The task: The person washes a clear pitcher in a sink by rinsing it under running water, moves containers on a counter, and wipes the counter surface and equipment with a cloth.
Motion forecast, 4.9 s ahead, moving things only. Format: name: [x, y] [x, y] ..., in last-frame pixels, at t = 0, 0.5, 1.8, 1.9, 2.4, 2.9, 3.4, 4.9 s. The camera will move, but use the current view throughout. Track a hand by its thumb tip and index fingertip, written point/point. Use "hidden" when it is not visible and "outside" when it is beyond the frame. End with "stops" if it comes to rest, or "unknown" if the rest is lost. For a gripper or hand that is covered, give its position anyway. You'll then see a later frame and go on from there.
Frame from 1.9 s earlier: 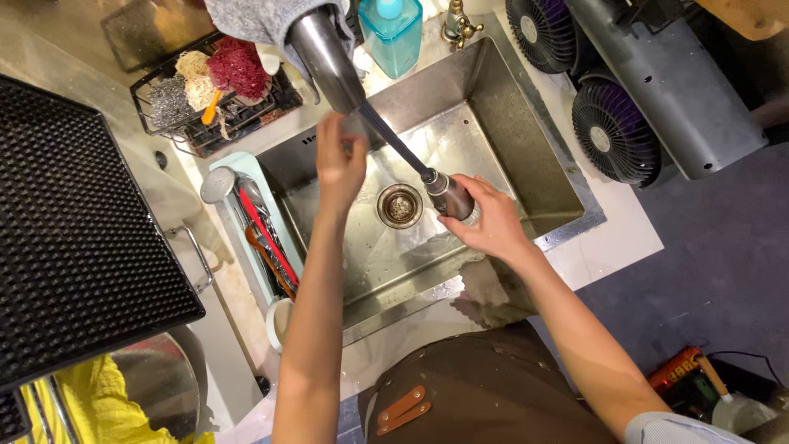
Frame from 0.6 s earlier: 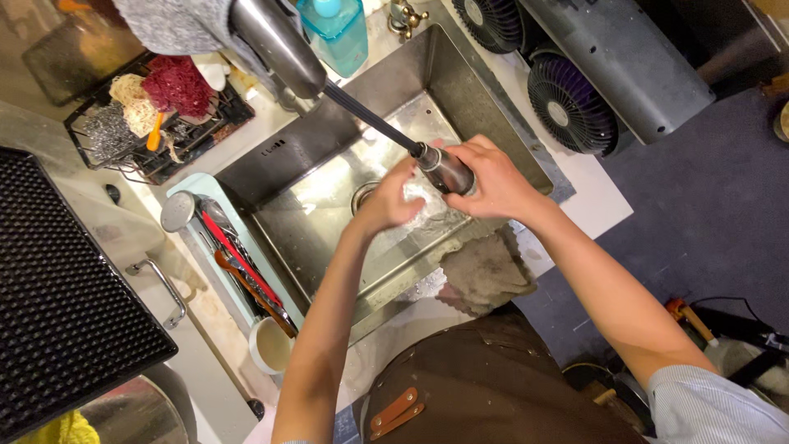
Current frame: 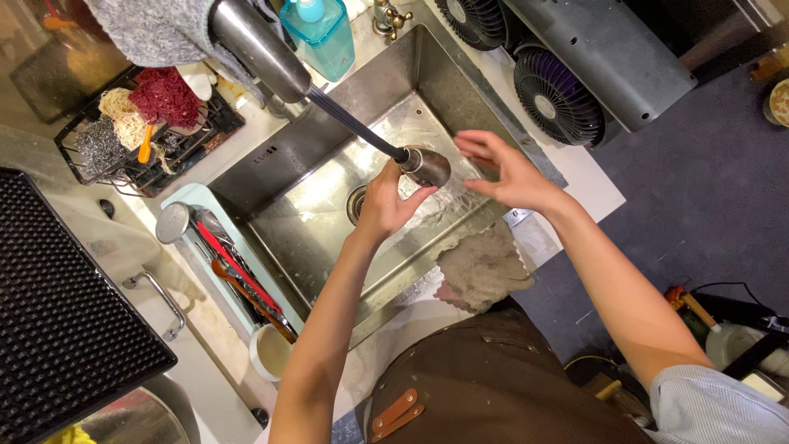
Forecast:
steel pull-out faucet spray head: [425, 166] [406, 122] [393, 90] [396, 89] [437, 109] [448, 144] [382, 206] [277, 199]
left hand: [435, 191]/[414, 154] [421, 143]/[395, 105] [405, 110]/[383, 72] [409, 110]/[387, 71] [450, 127]/[434, 90] [459, 168]/[445, 135] [388, 230]/[375, 191] [271, 223]/[266, 181]
right hand: [466, 191]/[457, 138] [508, 195]/[503, 172] [506, 195]/[498, 183] [507, 197]/[499, 188] [518, 202]/[503, 200] [523, 193]/[511, 189] stops

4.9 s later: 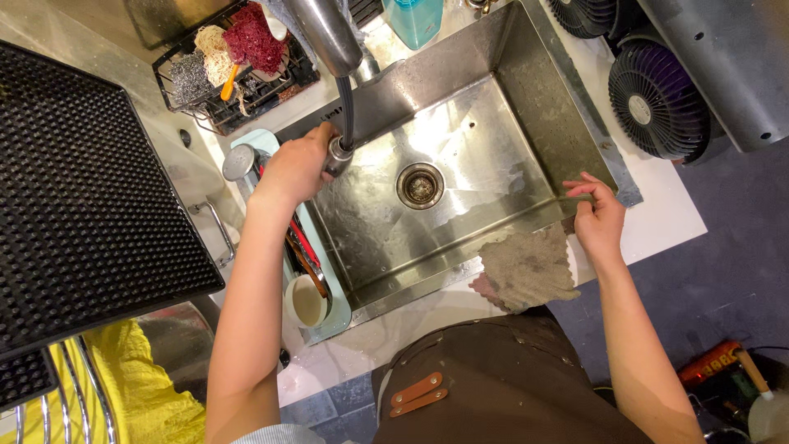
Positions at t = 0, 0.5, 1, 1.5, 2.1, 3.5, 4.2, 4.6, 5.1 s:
steel pull-out faucet spray head: [337, 158] [349, 183] [357, 202] [436, 178] [487, 74] [407, 101] stops
left hand: [327, 179]/[330, 138] [337, 209]/[340, 159] [347, 230]/[347, 178] [433, 209]/[435, 173] [491, 101]/[476, 64] [425, 139]/[435, 130] [392, 193]/[400, 180] [394, 256]/[412, 229] [418, 265]/[442, 245]
right hand: [586, 204]/[572, 197] [585, 205]/[572, 197] [584, 204]/[571, 198] [584, 204]/[572, 197] [585, 205]/[571, 199] [474, 75]/[452, 80] [406, 35]/[396, 48] [484, 144]/[465, 145] [515, 245]/[494, 246]

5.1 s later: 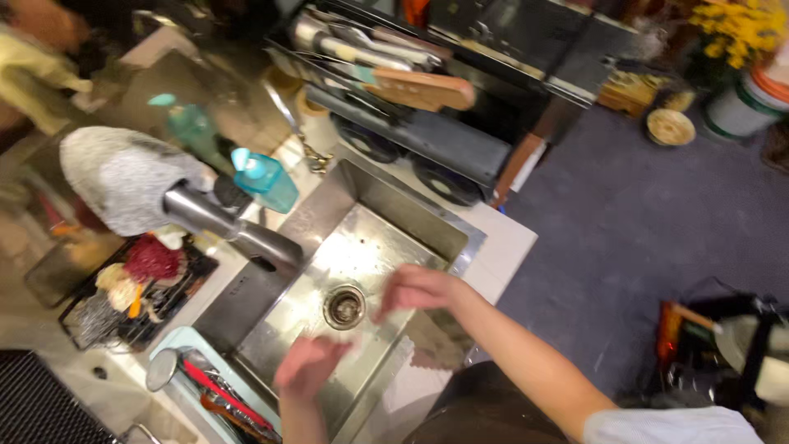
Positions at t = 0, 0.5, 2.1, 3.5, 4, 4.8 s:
left hand: [337, 359]/[349, 334] [419, 332]/[424, 310] [582, 228]/[577, 237] [662, 266]/[649, 278] [666, 267]/[653, 280] [716, 262]/[707, 274]
right hand: [391, 303]/[379, 312] [514, 331]/[502, 309] [588, 206]/[583, 215] [656, 253]/[660, 266] [675, 259]/[667, 269] outside

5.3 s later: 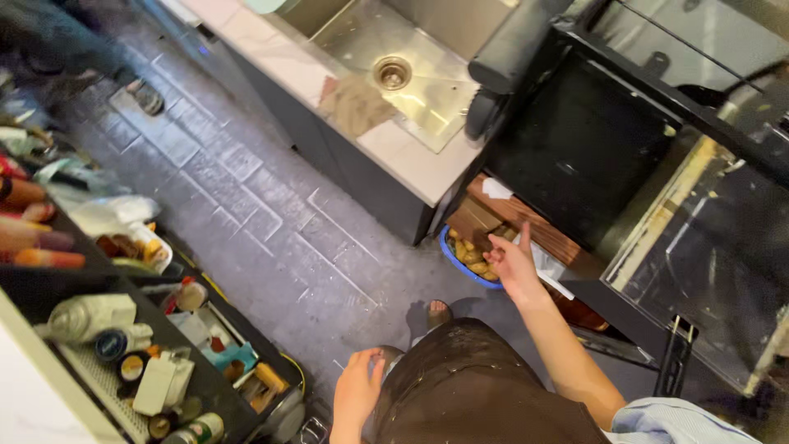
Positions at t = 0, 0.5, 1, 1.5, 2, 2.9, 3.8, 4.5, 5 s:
left hand: [381, 361]/[376, 351] [380, 357]/[375, 348] [383, 359]/[381, 351] [387, 359]/[382, 348] [389, 362]/[382, 350] [394, 359]/[387, 348] [463, 275]/[461, 264] [395, 18]/outside outside
right hand: [492, 241]/[524, 224] [513, 237]/[549, 220] [515, 238]/[551, 221] [519, 240]/[553, 221] [515, 234]/[548, 214] [514, 233]/[547, 213] [515, 259]/[535, 233] [526, 265]/[519, 251] unknown

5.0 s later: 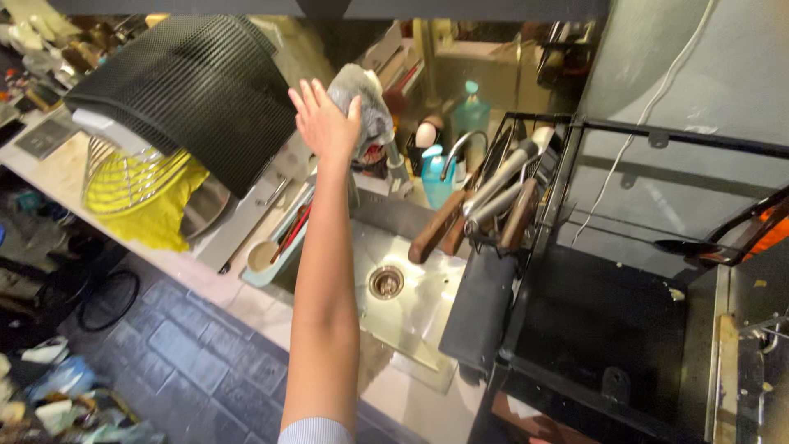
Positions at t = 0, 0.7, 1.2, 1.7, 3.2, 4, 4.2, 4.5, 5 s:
fluffy gray cloth: [359, 109] [268, 247] [469, 439] [586, 369] [657, 299] [588, 267] [592, 264] [653, 290] [625, 342]
left hand: [354, 100]/[316, 78] [229, 241]/[237, 226] outside/[452, 422] [609, 411]/[606, 383] [683, 322]/[699, 297] [595, 267]/[594, 259] [599, 255]/[599, 240] [663, 287]/[681, 281] [626, 323]/[635, 318]

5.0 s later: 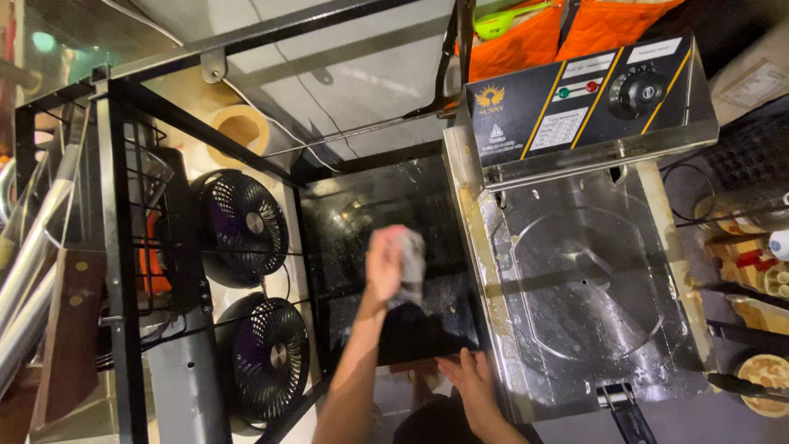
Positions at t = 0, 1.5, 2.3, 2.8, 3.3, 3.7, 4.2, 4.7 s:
fluffy gray cloth: [404, 263] [425, 165] [450, 326] [415, 245] [363, 201] [378, 267] [342, 239] [342, 281]
left hand: [398, 243]/[403, 233] [412, 177]/[423, 158] [434, 310]/[448, 301] [399, 248]/[415, 241] [350, 209]/[364, 198] [367, 268]/[380, 263] [329, 244]/[338, 236] [341, 303]/[342, 276]
right hand: [466, 351]/[460, 356] [465, 351]/[460, 357] [479, 353]/[462, 349] [473, 358]/[459, 349] [448, 344]/[434, 358] [435, 344]/[434, 358] [437, 343]/[426, 357] [433, 344]/[420, 359]

